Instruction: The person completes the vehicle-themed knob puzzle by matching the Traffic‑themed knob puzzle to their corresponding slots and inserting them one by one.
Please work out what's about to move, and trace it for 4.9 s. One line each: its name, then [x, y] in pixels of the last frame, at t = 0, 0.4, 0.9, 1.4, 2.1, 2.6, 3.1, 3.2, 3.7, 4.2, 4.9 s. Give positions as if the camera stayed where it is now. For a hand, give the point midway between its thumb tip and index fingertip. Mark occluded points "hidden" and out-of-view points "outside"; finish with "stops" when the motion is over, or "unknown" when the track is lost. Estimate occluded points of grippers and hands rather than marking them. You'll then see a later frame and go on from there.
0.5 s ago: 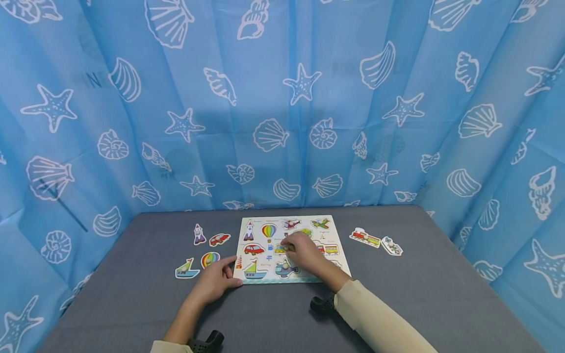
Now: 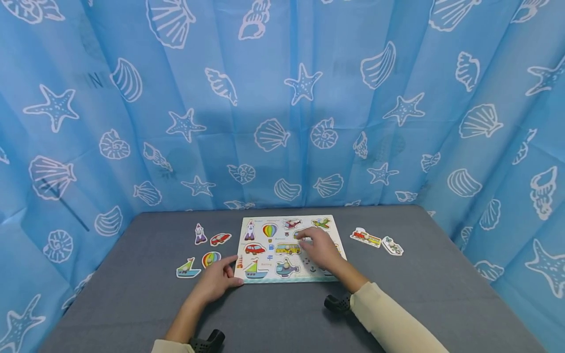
red train puzzle piece: [366, 237] [366, 237] [365, 237] [364, 236] [365, 237] [365, 237] [355, 236] [351, 236] [340, 243] [328, 249] [325, 249]
right hand: [303, 241] [328, 241] [349, 239] [367, 234] [371, 238] [371, 238] [359, 235] [355, 235] [344, 241] [333, 247] [328, 251]

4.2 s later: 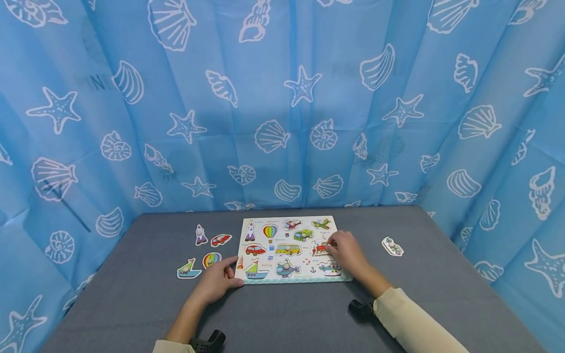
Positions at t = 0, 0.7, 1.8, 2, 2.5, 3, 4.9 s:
white ship puzzle piece: [393, 247] [393, 247] [393, 247] [393, 247] [393, 247] [393, 247] [379, 245]
right hand: [333, 247] [328, 251] [339, 249] [344, 252] [356, 260] [373, 254] [384, 246]

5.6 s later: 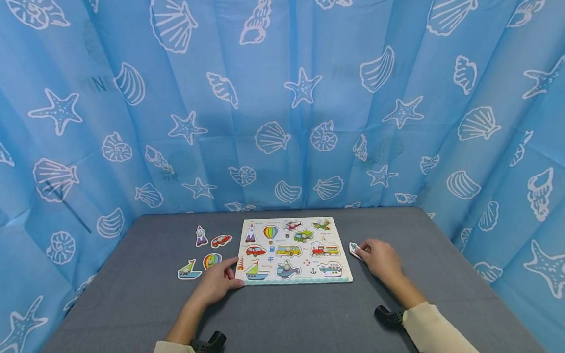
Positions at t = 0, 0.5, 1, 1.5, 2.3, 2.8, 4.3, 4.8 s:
white ship puzzle piece: [358, 252] [344, 258] [334, 267] stops
right hand: [364, 252] [350, 257] [341, 266] [335, 271] [334, 271] [333, 271] [336, 265] [340, 265]

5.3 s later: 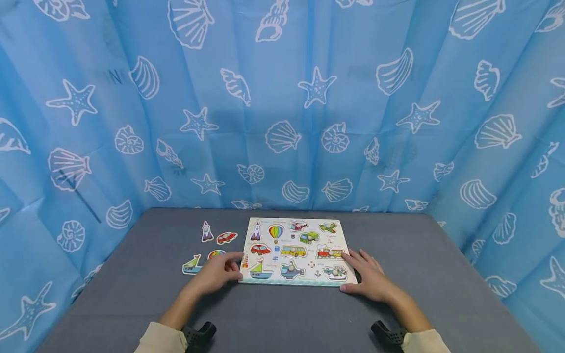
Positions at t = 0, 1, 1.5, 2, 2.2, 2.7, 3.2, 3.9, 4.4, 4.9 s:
red car puzzle piece: [227, 238] [227, 238] [228, 238] [228, 239] [228, 239] [228, 239] [235, 235] [255, 247] [260, 250] [261, 249]
left hand: [249, 265] [230, 234] [228, 236] [230, 239] [231, 238] [232, 238] [239, 233] [259, 246] [264, 248] [268, 249]

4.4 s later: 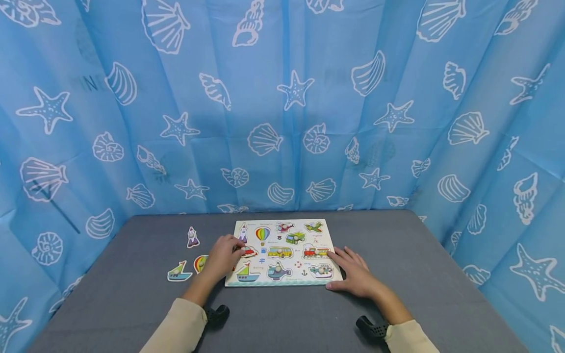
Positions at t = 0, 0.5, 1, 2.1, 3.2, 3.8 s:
rainbow hot-air balloon puzzle piece: [201, 264] [201, 264] [201, 264] [203, 263] [205, 261] [216, 240]
left hand: [251, 250] [254, 251] [252, 253] [215, 259] [208, 263] [220, 243]

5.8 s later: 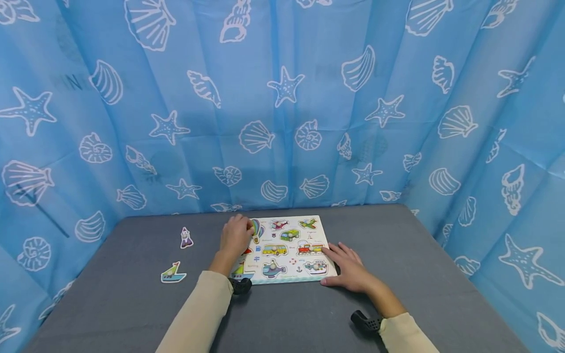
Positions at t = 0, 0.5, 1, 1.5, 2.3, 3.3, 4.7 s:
white and purple rocket puzzle piece: [186, 238] [186, 238] [186, 238] [186, 238] [186, 238] [186, 236] [207, 231]
left hand: [258, 228] [262, 232] [264, 234] [258, 233] [223, 233] [195, 235] [211, 229]

